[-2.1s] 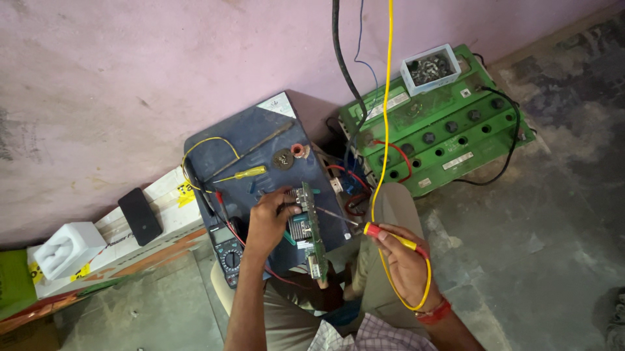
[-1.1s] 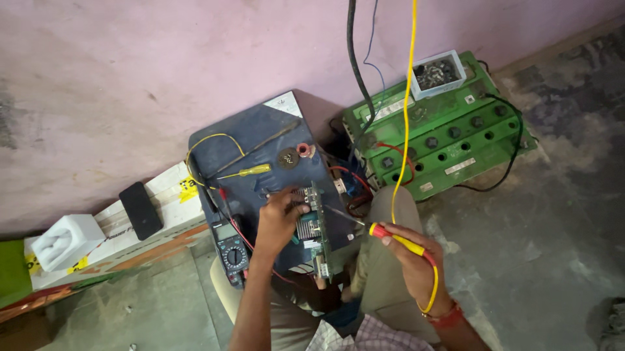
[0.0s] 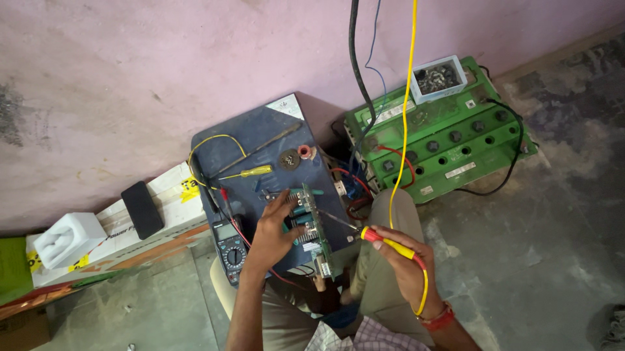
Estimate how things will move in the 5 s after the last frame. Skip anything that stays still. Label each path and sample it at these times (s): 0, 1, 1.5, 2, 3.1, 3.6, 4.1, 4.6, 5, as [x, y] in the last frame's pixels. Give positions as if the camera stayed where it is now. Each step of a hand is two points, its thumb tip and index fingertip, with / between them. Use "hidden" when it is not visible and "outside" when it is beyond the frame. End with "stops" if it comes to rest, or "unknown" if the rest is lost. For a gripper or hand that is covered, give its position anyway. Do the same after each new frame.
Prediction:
left hand: [303, 230]/[295, 200] [303, 228]/[294, 201] [303, 225]/[295, 199] [303, 228]/[295, 202] [303, 233]/[295, 200] [302, 231]/[294, 199] [300, 230]/[293, 198] [300, 230]/[293, 198] [296, 217]/[292, 198]

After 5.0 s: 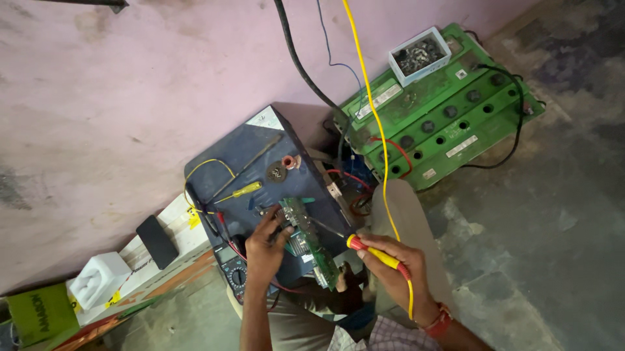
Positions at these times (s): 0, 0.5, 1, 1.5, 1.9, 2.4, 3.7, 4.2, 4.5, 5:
yellow and red soldering iron: [356, 243] [357, 244] [355, 245] [349, 248] [346, 253] [346, 254] [345, 253] [345, 253] [347, 251] [355, 245]
right hand: [364, 253]/[361, 237] [362, 253]/[360, 238] [362, 255]/[359, 238] [353, 259]/[350, 244] [349, 265]/[346, 248] [349, 267]/[347, 248] [348, 268]/[345, 250] [348, 268]/[345, 249] [350, 266]/[348, 247] [361, 256]/[359, 240]

